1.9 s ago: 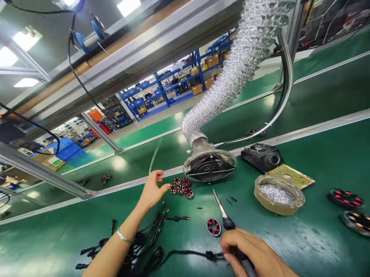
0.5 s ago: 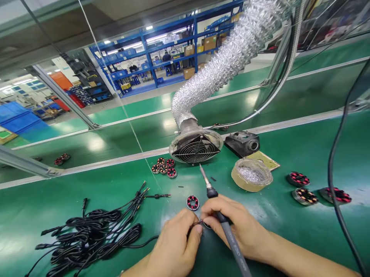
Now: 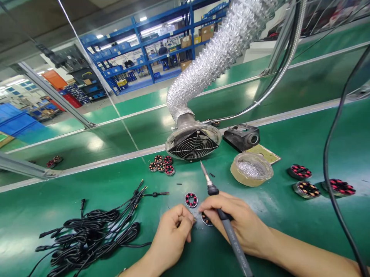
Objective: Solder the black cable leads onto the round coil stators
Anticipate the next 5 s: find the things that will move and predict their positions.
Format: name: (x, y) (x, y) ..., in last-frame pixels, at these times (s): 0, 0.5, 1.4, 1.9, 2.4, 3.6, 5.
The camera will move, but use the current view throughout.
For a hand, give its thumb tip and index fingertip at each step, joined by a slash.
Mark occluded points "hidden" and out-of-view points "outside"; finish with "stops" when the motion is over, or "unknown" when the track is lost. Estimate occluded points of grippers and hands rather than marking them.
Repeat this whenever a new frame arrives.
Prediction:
soldering iron: (224, 217) (224, 213) (224, 213) (264, 219) (261, 221) (263, 232) (224, 223)
thin silver solder wire: (120, 118) (123, 120) (130, 121) (129, 123) (130, 125) (130, 124) (129, 121)
left hand: (196, 213)/(192, 225) (192, 210)/(189, 223) (197, 204)/(191, 218) (192, 208)/(190, 220) (193, 208)/(190, 221) (195, 207)/(191, 222) (196, 207)/(190, 220)
right hand: (208, 208)/(202, 212) (209, 204)/(200, 205) (209, 201)/(202, 203) (233, 215)/(221, 215) (232, 218)/(219, 218) (235, 225)/(219, 217) (206, 211)/(195, 209)

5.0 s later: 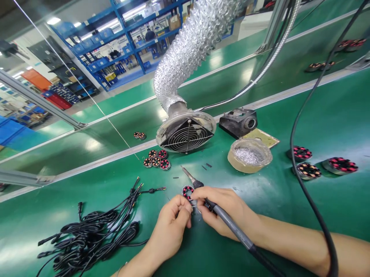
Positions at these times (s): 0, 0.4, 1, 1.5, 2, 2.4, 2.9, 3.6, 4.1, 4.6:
soldering iron: (223, 215) (257, 222) (271, 227) (272, 227) (273, 228) (275, 227) (264, 221) (217, 222) (222, 228) (223, 231)
thin silver solder wire: (106, 117) (108, 117) (108, 121) (107, 121) (107, 121) (107, 121) (108, 119) (107, 98) (108, 110) (106, 112)
left hand: (193, 200)/(188, 214) (193, 203)/(190, 214) (192, 203)/(190, 216) (193, 204)/(190, 218) (193, 203)/(190, 217) (193, 204)/(190, 217) (192, 204)/(191, 219) (190, 217)/(193, 219) (194, 215)/(194, 226) (196, 211)/(192, 221)
right hand: (204, 204)/(191, 204) (219, 205)/(201, 194) (236, 221)/(220, 221) (237, 220)/(222, 221) (236, 223)/(223, 224) (237, 219)/(224, 221) (223, 206)/(207, 193) (206, 212)/(191, 222) (204, 217)/(190, 225) (203, 218)/(189, 224)

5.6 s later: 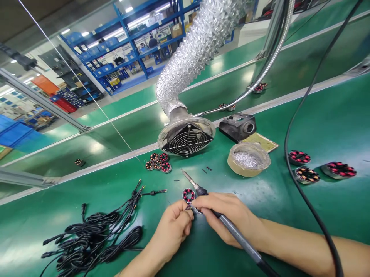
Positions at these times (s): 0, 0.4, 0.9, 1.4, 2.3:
soldering iron: (225, 221) (269, 228) (270, 232) (272, 234) (227, 226)
round copper coil stator: (199, 208) (202, 205) (202, 205) (202, 205) (206, 216)
left hand: (196, 210)/(188, 217) (196, 211)/(187, 219) (197, 211)/(187, 220) (199, 209)/(188, 221) (192, 218)/(190, 226)
right hand: (206, 207)/(191, 206) (232, 223)/(216, 221) (236, 224)/(221, 228) (235, 221)/(224, 227) (211, 215)/(199, 216)

